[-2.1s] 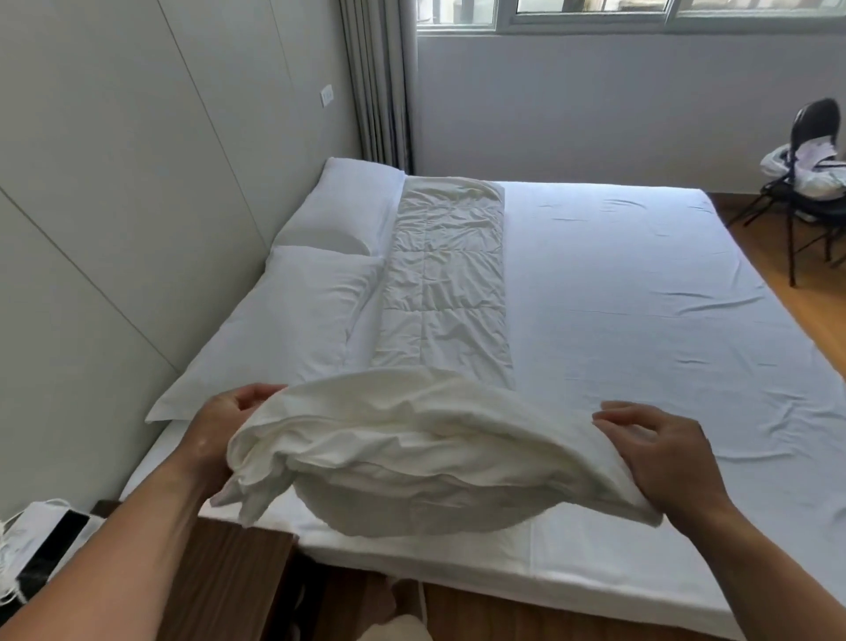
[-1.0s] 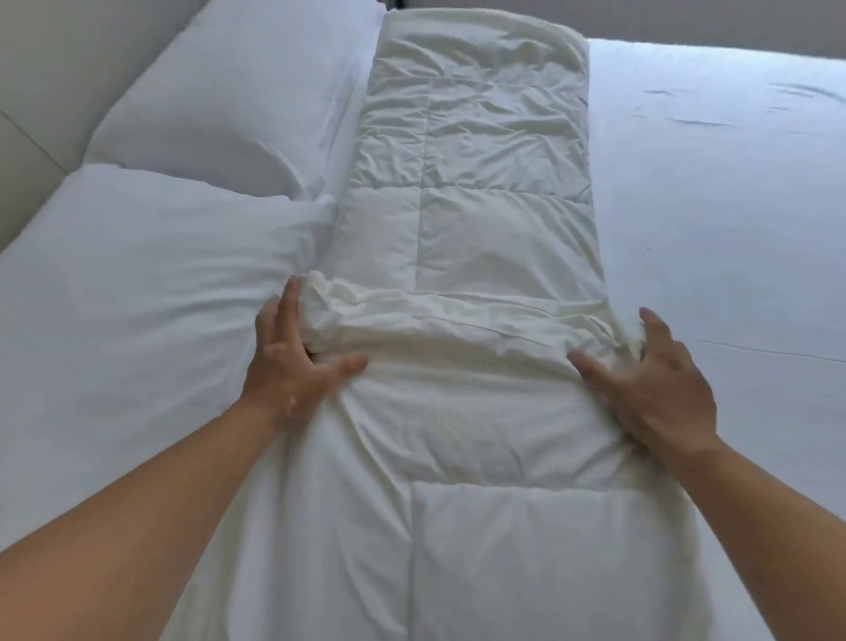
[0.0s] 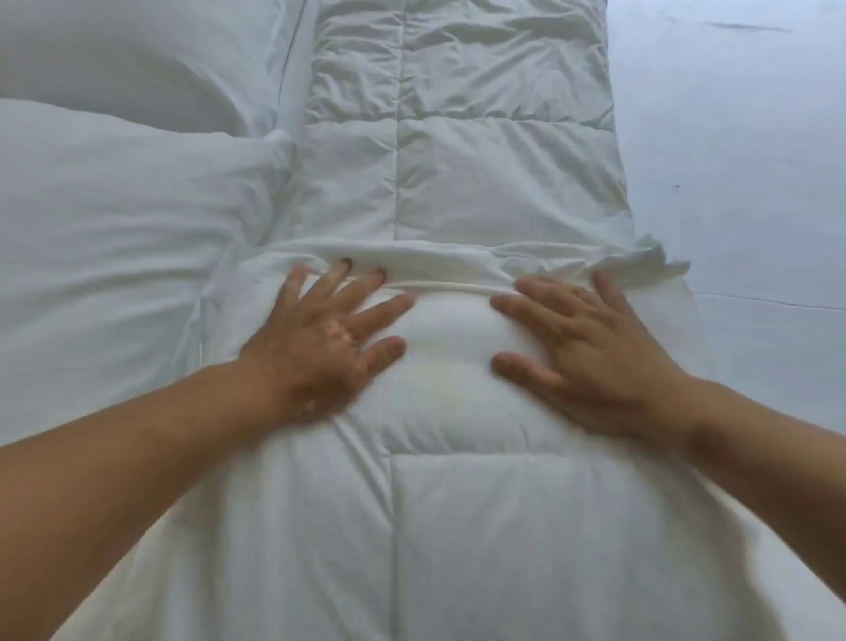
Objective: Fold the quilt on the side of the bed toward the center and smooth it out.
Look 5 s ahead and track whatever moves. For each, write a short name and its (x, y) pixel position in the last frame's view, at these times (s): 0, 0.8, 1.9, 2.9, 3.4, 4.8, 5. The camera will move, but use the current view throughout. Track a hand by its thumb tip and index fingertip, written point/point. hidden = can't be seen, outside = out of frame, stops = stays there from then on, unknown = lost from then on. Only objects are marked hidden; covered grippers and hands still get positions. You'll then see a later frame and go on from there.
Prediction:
white quilt: (456, 330) (457, 446) outside (469, 505) (454, 393) hidden hidden
left hand: (403, 334)/(408, 288) (318, 470)/(330, 396) outside (398, 607)/(385, 493) (403, 375)/(385, 310) unknown
right hand: (496, 348)/(497, 295) (575, 489)/(591, 407) outside outside/(596, 519) (529, 369)/(564, 311) unknown

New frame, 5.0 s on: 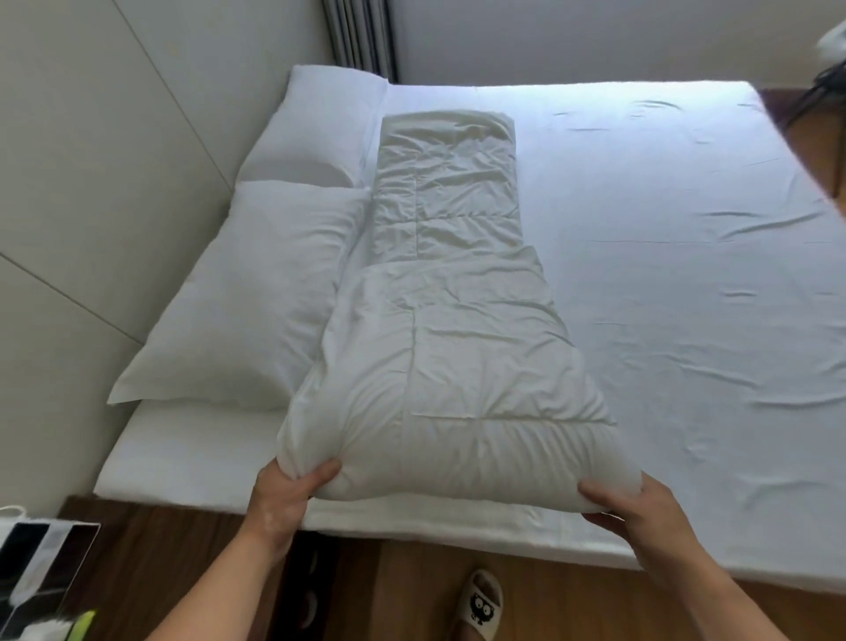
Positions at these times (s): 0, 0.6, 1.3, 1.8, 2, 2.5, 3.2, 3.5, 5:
white quilt: (449, 330) (408, 573) (399, 383) (440, 229) (436, 243) (438, 256) (446, 274) (443, 270) (445, 285)
left hand: (346, 468)/(328, 447) outside (90, 392)/(142, 322) (336, 83)/(325, 101) (357, 120)/(339, 126) (428, 199)/(426, 182) (427, 203)/(424, 191) (412, 194)/(408, 185) (382, 291)/(361, 274)
right hand: (575, 497)/(586, 478) outside (770, 393)/(730, 375) (563, 73)/(577, 102) (539, 109)/(554, 121) (456, 192)/(468, 174) (475, 201)/(489, 197) (482, 196)/(491, 190) (496, 294)/(516, 276)

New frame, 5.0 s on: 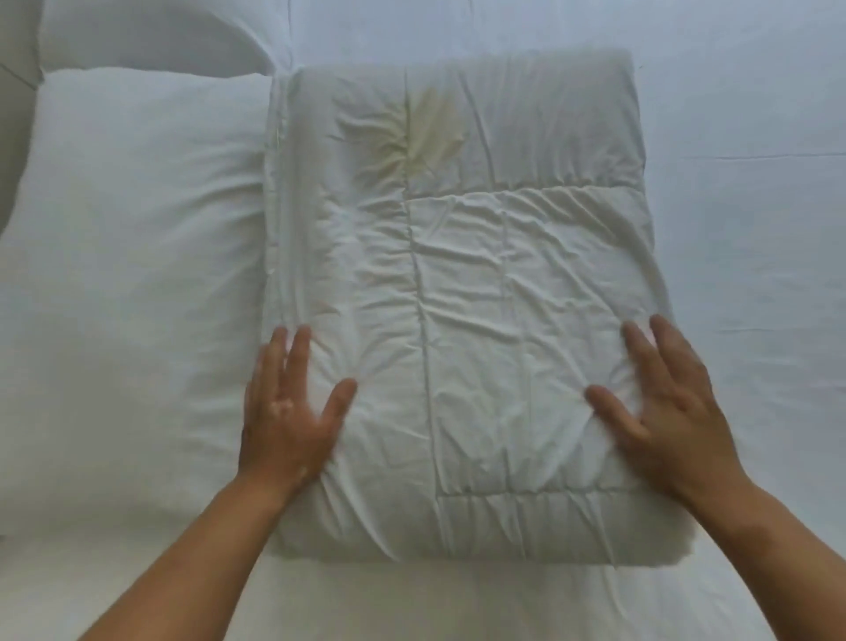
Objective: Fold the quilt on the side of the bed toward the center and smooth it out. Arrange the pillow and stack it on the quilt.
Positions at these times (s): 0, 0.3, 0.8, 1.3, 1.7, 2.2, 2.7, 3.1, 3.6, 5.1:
white quilt: (469, 317) (469, 324) (460, 324) (451, 330) (451, 326) (447, 340) (456, 295) (460, 284) (453, 312) (415, 313)
white pillow: (132, 291) (132, 291) (132, 291) (132, 291) (132, 291) (132, 291) (132, 291) (132, 291) (132, 291) (88, 324)
left hand: (350, 381)/(303, 330) (325, 505)/(288, 499) (267, 463)/(283, 476) (223, 488)/(231, 513) (236, 484)/(273, 504) (210, 406)/(218, 425) (391, 144)/(377, 97) (395, 164)/(382, 119) (360, 229)/(342, 187) outside
right hand: (593, 384)/(626, 323) (607, 493)/(684, 451) (680, 463)/(678, 482) (688, 495)/(686, 509) (698, 492)/(675, 545) (689, 428)/(692, 441) (507, 135)/(536, 91) (501, 156)/(524, 115) (480, 185)/(510, 138) (52, 379)/(85, 336)

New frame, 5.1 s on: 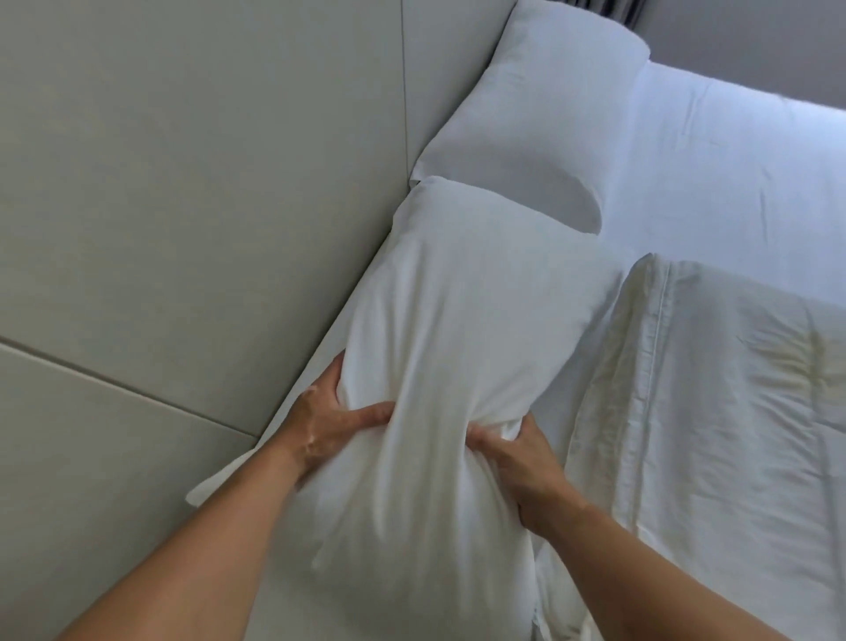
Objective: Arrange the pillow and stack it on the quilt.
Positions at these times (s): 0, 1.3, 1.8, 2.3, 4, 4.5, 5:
white quilt: (734, 456) (734, 456) (734, 456) (734, 456) (764, 534) (736, 542) (709, 550)
white pillow: (443, 383) outside outside outside stops

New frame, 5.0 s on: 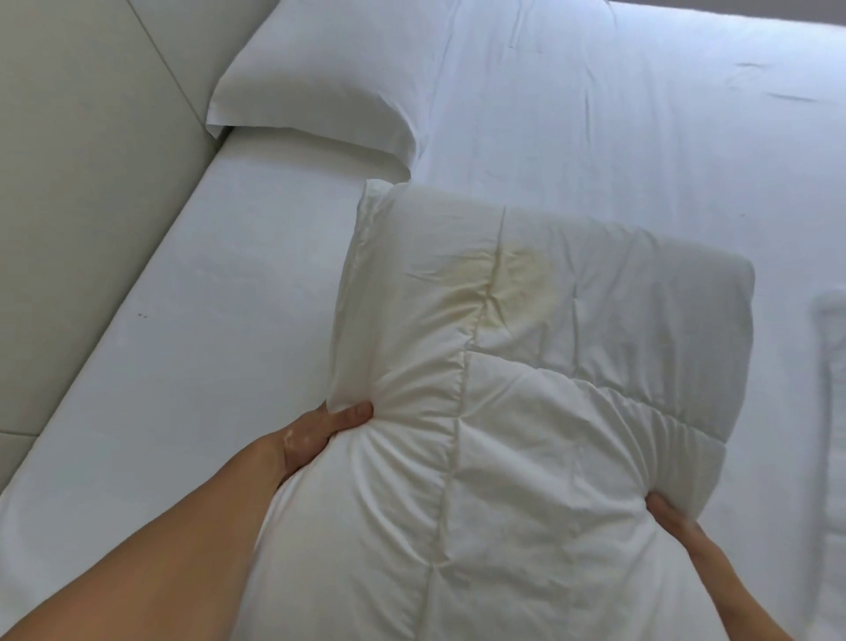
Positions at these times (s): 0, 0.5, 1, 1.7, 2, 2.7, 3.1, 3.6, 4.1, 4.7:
white quilt: (516, 443) (386, 433) (115, 418) (195, 377) (216, 375) (219, 331) (237, 345) (200, 406) (159, 426) (169, 381)
left hand: (388, 403)/(377, 400) (139, 424)/(214, 416) outside (179, 219)/(162, 167) (228, 253)/(217, 213) (233, 224)/(220, 179) (179, 213)/(180, 181) (126, 334)/(116, 281) outside (138, 262)/(126, 211)
right hand: (641, 490)/(646, 476) (526, 534)/(558, 470) (204, 466)/(268, 423) (371, 282)/(376, 317) (368, 252)/(367, 280) (234, 182)/(246, 136) (271, 245)/(297, 207) (259, 260)/(293, 219) (145, 495)/(194, 402) (207, 302)/(239, 241)

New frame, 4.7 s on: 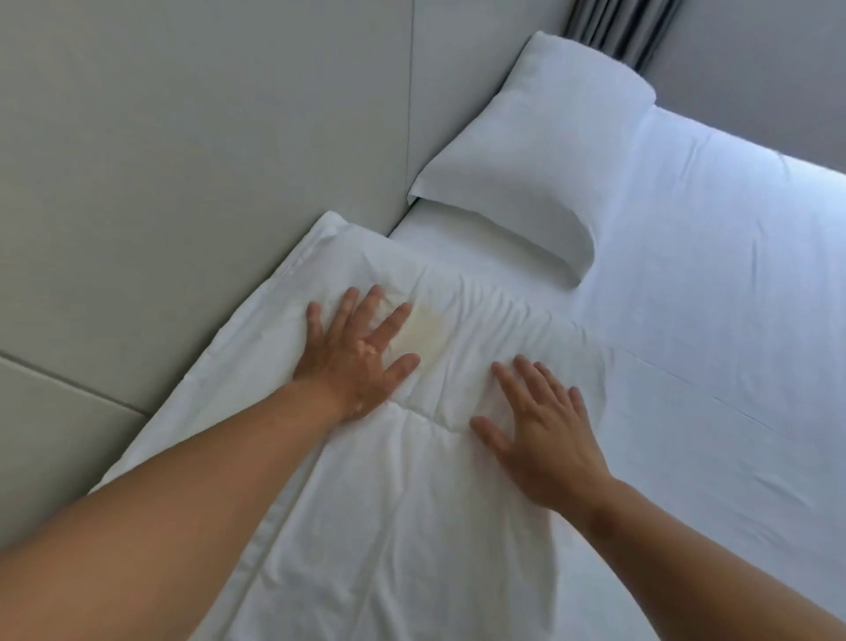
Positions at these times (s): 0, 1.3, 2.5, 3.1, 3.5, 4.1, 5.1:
white quilt: (390, 449) (444, 370) stops
white pillow: (549, 152) (540, 168) (560, 177) (550, 226) (575, 174) (546, 322) (551, 371)
left hand: (415, 350)/(405, 297) (471, 316)/(454, 294) (479, 312)/(460, 277) (530, 268)/(470, 285) (555, 238)/(510, 233) (445, 522)/(359, 480) (424, 293)/(402, 255)
right hand: (479, 412)/(500, 355) (571, 255)/(591, 251) (598, 207)/(592, 216) (586, 308)/(567, 325) (582, 282)/(622, 233) (586, 600)/(588, 475) (600, 443)/(655, 358)

